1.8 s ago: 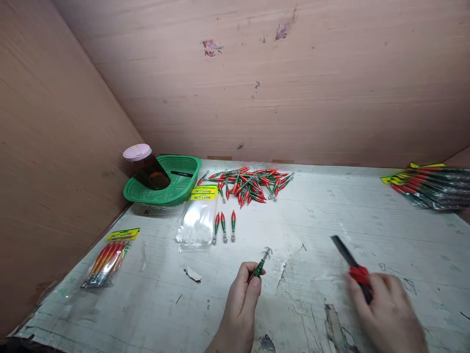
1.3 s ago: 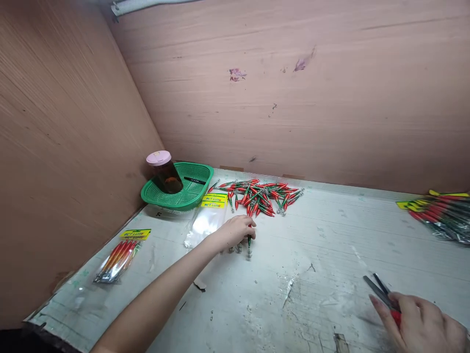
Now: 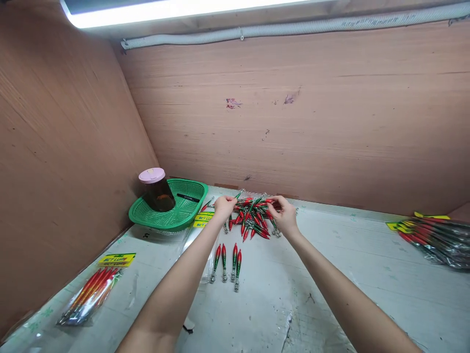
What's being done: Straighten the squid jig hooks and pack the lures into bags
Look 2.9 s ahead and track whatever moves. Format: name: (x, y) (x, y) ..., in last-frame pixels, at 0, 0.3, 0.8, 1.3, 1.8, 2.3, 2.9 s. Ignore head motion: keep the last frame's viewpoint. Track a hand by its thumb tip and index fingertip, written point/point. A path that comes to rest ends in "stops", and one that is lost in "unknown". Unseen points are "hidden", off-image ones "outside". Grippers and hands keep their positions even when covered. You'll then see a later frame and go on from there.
red and green squid jig: (236, 198) (227, 202) (250, 252) (267, 279) (277, 302) (277, 306) (219, 294)
red and green squid jig: (266, 201) (286, 201) (301, 217) (291, 269) (289, 305) (292, 310) (245, 268)
left hand: (238, 197)/(234, 195) (226, 198)/(226, 197) (254, 243)/(245, 237) (272, 265)/(267, 256) (283, 283)/(280, 271) (280, 284)/(281, 271) (210, 300)/(206, 296)
right hand: (263, 205)/(264, 200) (286, 200)/(286, 196) (303, 210)/(302, 207) (288, 245)/(285, 245) (291, 284)/(287, 283) (292, 285)/(288, 286) (255, 255)/(258, 256)

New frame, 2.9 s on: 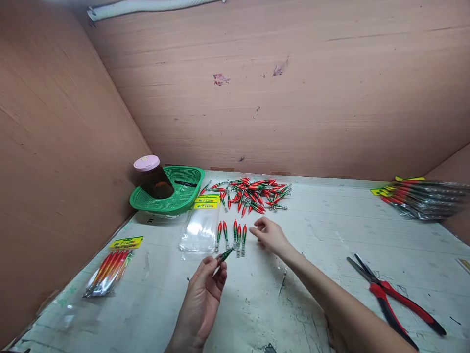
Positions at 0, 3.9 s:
red-handled pliers: (380, 289) (324, 323)
red and green squid jig: (222, 258) (267, 294)
left hand: (216, 263)/(212, 260) (263, 295)/(271, 296)
right hand: (253, 226)/(256, 228) (323, 343)/outside

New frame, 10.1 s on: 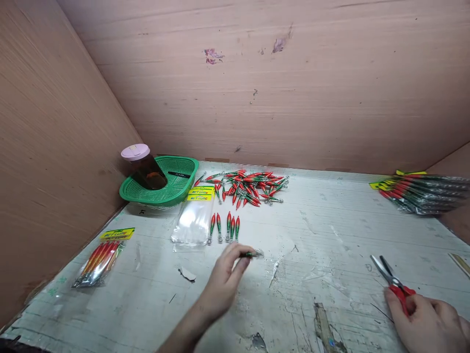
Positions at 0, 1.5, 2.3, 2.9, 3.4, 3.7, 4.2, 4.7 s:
red and green squid jig: (248, 255) (242, 227) stops
red and green squid jig: hidden (294, 202) (294, 245) (263, 237) (247, 226) stops
red and green squid jig: hidden (240, 186) (265, 244) (240, 249) (238, 252) (245, 259) (248, 262) (253, 264)
red and green squid jig: hidden (244, 184) (271, 241) (247, 246) (248, 251) (256, 255) (267, 258) (271, 262)
left hand: (251, 254)/(259, 257) (252, 184)/(249, 178) (269, 237)/(264, 228) (238, 242)/(240, 227) (238, 245)/(239, 236) (250, 247)/(248, 241) (255, 252)/(253, 242) (255, 252)/(258, 242)
right hand: (384, 287)/(397, 305) (293, 190)/(291, 192) (292, 225)/(292, 227) (256, 219)/(258, 223) (238, 230)/(250, 239) (248, 251)/(261, 249) (261, 253)/(267, 254) (268, 258)/(266, 257)

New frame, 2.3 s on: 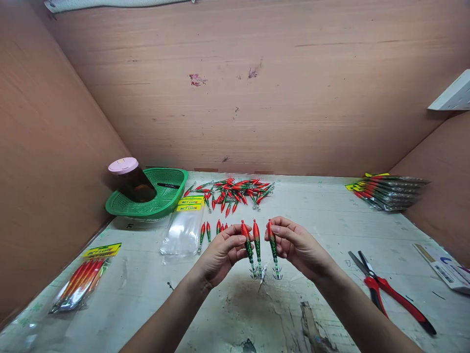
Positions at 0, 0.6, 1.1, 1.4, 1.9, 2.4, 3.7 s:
red and green squid jig: (273, 246) (250, 243) (234, 233) stops
red and green squid jig: (248, 247) (226, 255) (224, 258) (230, 263) (233, 266) (238, 268) (265, 283)
red and green squid jig: (257, 245) (235, 253) (236, 257) (243, 260) (253, 263) (257, 266) (242, 235)
left hand: (250, 240)/(247, 233) (224, 248)/(226, 234) (224, 251)/(225, 242) (234, 251)/(233, 247) (238, 255)/(238, 247) (239, 255)/(243, 247) (267, 256)/(265, 259)
right hand: (270, 227)/(272, 230) (243, 226)/(245, 229) (223, 237)/(236, 245) (232, 255)/(245, 253) (244, 256)/(251, 257) (249, 260)/(250, 259) (336, 267)/(350, 277)

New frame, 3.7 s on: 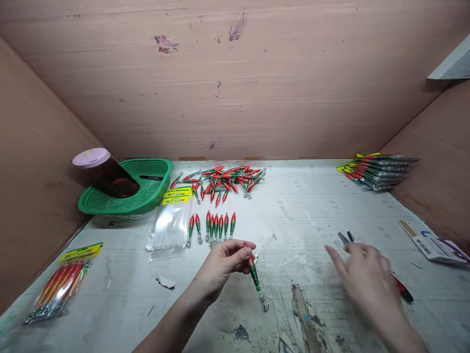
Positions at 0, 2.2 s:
red and green squid jig: (254, 275) (234, 277)
left hand: (256, 248)/(255, 249) (238, 284)/(237, 262)

